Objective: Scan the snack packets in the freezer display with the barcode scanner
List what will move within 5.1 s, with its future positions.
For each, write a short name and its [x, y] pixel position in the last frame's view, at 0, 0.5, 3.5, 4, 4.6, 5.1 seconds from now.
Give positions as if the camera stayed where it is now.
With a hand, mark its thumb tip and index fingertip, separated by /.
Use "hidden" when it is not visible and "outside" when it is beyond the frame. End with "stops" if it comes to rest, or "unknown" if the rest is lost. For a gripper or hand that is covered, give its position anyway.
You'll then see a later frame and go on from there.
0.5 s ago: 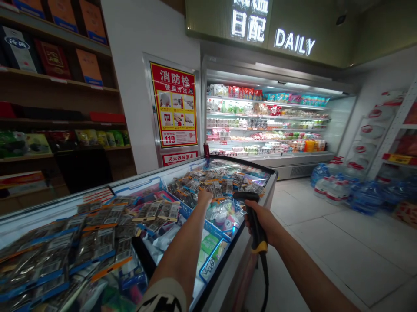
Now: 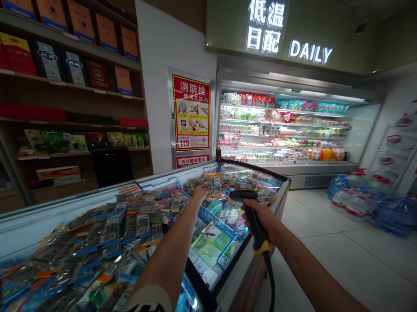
black and yellow barcode scanner: [253, 220] [253, 219] [244, 212] [256, 210] [250, 213] [247, 218]
right hand: [245, 200]/[244, 209] [243, 200]/[242, 208] [237, 195]/[237, 202] [249, 195]/[248, 202] [242, 196]/[242, 203] [240, 200]/[239, 207]

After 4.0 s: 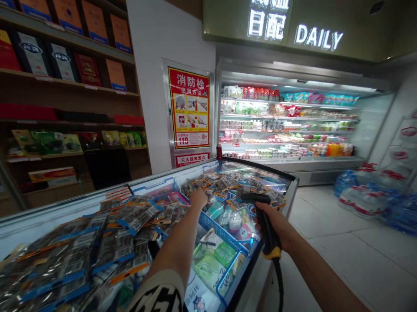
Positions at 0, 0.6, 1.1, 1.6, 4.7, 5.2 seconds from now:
black and yellow barcode scanner: [266, 224] [258, 230] [256, 238] [235, 251] [230, 237] [235, 241]
left hand: [208, 195]/[203, 191] [212, 205]/[208, 202] [208, 192]/[206, 192] unknown
right hand: [256, 203]/[255, 212] [248, 207]/[247, 215] [245, 213]/[244, 222] [225, 221]/[225, 232] [223, 213]/[221, 223] [225, 213]/[225, 225]

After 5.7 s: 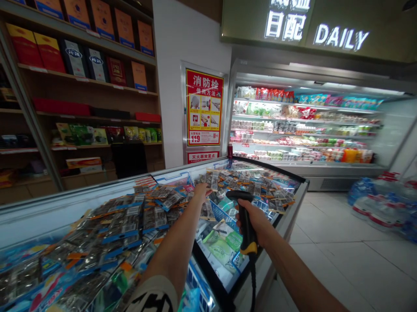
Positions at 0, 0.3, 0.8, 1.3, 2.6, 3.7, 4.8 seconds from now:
black and yellow barcode scanner: [244, 220] [242, 220] [252, 224] [253, 220] [266, 209] [265, 216] [262, 231]
clear dark snack packet: [211, 180] [209, 181] [208, 182] [208, 182] [223, 182] hidden hidden
right hand: [239, 200]/[237, 208] [236, 200]/[235, 208] [244, 201]/[242, 210] [245, 197]/[243, 206] [259, 191]/[258, 198] [259, 196]/[257, 205] [251, 205]/[249, 217]

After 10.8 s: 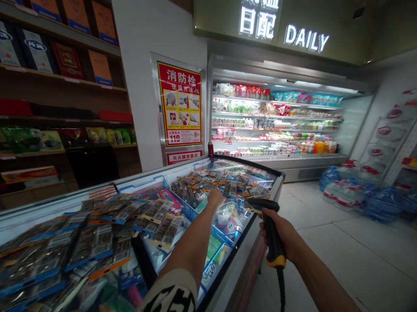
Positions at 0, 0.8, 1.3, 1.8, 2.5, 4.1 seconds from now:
black and yellow barcode scanner: [270, 231] [231, 239] [225, 240] [245, 233] [274, 233] [231, 247]
left hand: [225, 198]/[223, 196] [190, 192]/[191, 190] [187, 193]/[188, 193] unknown
right hand: [263, 208]/[261, 216] [222, 212]/[220, 223] [215, 212]/[214, 224] [235, 210]/[234, 219] [266, 213]/[264, 220] [222, 218]/[220, 229]

